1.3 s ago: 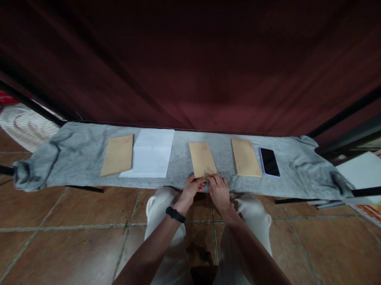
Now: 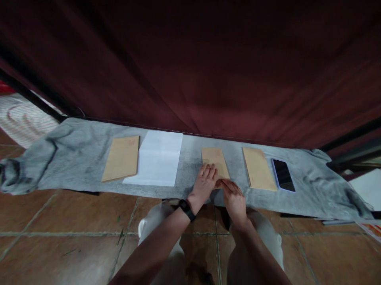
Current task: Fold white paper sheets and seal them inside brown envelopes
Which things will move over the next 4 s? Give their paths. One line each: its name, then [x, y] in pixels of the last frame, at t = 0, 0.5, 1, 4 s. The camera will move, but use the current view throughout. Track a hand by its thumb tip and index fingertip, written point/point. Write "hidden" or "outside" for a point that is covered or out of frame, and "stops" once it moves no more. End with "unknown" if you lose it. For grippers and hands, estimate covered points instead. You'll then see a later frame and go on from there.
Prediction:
brown envelope: [215, 165] [221, 162] [225, 159] [261, 164]
left hand: [213, 179]/[221, 171] [216, 180]/[226, 167] [218, 183]/[221, 173] [264, 184]/[255, 176]
right hand: [226, 191]/[218, 182] [241, 179]/[235, 170] [229, 182]/[234, 182] [277, 186]/[272, 182]

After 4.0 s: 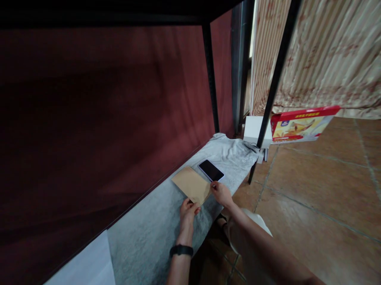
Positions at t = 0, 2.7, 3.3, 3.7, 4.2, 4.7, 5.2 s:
white paper sheet: [89, 266] [89, 266] [89, 266] [89, 266] outside outside outside
left hand: [202, 201]/[195, 199] [201, 211]/[195, 198] outside/[133, 270] outside outside outside outside
right hand: [213, 188]/[210, 187] [213, 191]/[213, 185] [185, 238]/[178, 230] [186, 240]/[180, 231] [187, 240]/[181, 231] [183, 244]/[176, 238] [181, 248]/[174, 243]

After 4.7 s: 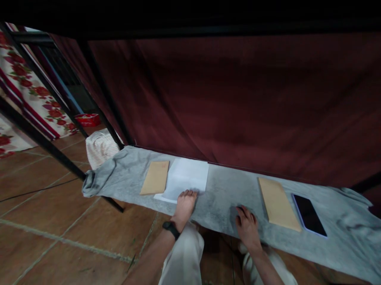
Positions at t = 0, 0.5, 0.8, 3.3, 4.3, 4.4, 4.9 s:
white paper sheet: [185, 177] [184, 181] [202, 190] [236, 200] [233, 199] stops
left hand: [194, 199]/[197, 198] [188, 196]/[189, 194] [218, 213]/[220, 213] [220, 205]/[218, 199] [230, 211]/[233, 201] [231, 212]/[232, 202] [228, 210]/[223, 197]
right hand: [240, 219]/[236, 209] [239, 219]/[234, 210] [242, 211]/[235, 207] [261, 216]/[258, 212] [238, 214]/[233, 201] [237, 213]/[234, 202] [245, 214]/[244, 202]

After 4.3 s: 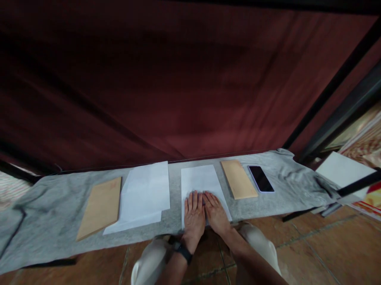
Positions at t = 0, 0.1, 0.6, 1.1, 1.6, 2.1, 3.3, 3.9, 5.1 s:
left hand: [200, 208]/[202, 196] [201, 208]/[201, 196] [198, 208]/[191, 196] [197, 185]/[196, 177] [193, 190]/[187, 181] [199, 214]/[194, 201] [203, 221]/[206, 208] [196, 226]/[199, 212] [182, 198]/[181, 189]
right hand: [208, 207]/[202, 196] [208, 206]/[203, 197] [214, 203]/[212, 192] [200, 185]/[199, 178] [207, 182]/[206, 173] [210, 199]/[208, 190] [208, 218]/[203, 206] [223, 219]/[217, 206] [209, 199]/[208, 188]

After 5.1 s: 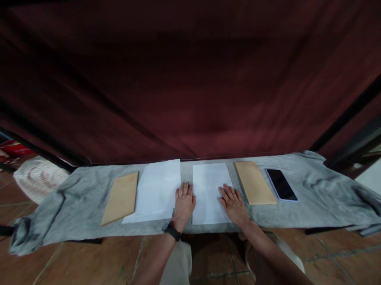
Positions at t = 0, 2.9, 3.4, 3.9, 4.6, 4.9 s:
stack of brown envelopes: [121, 198] [125, 198] [123, 194] [129, 196] stops
left hand: [193, 196]/[192, 187] [119, 209]/[118, 211] [119, 206]/[115, 209] [124, 201]/[120, 197] [210, 195]/[204, 185] [210, 178]/[211, 170]
right hand: [221, 200]/[220, 189] [156, 217]/[154, 210] [163, 220]/[157, 212] [223, 205]/[217, 195] [222, 194]/[222, 183] [212, 175]/[211, 169]

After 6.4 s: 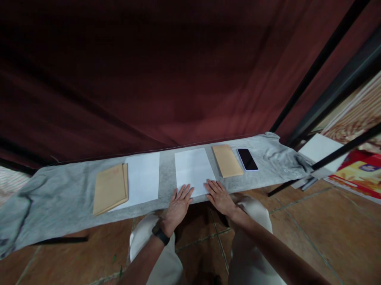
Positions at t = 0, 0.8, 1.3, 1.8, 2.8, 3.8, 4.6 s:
left hand: [190, 200]/[194, 190] [184, 200]/[192, 197] [183, 202]/[188, 196] [181, 187]/[182, 185] [176, 177]/[177, 181] [175, 174]/[174, 177] [176, 172]/[176, 177]
right hand: [209, 196]/[205, 186] [211, 196]/[200, 192] [212, 195]/[207, 192] [211, 178]/[209, 181] [206, 169]/[208, 172] [205, 166]/[206, 169] [206, 166]/[208, 170]

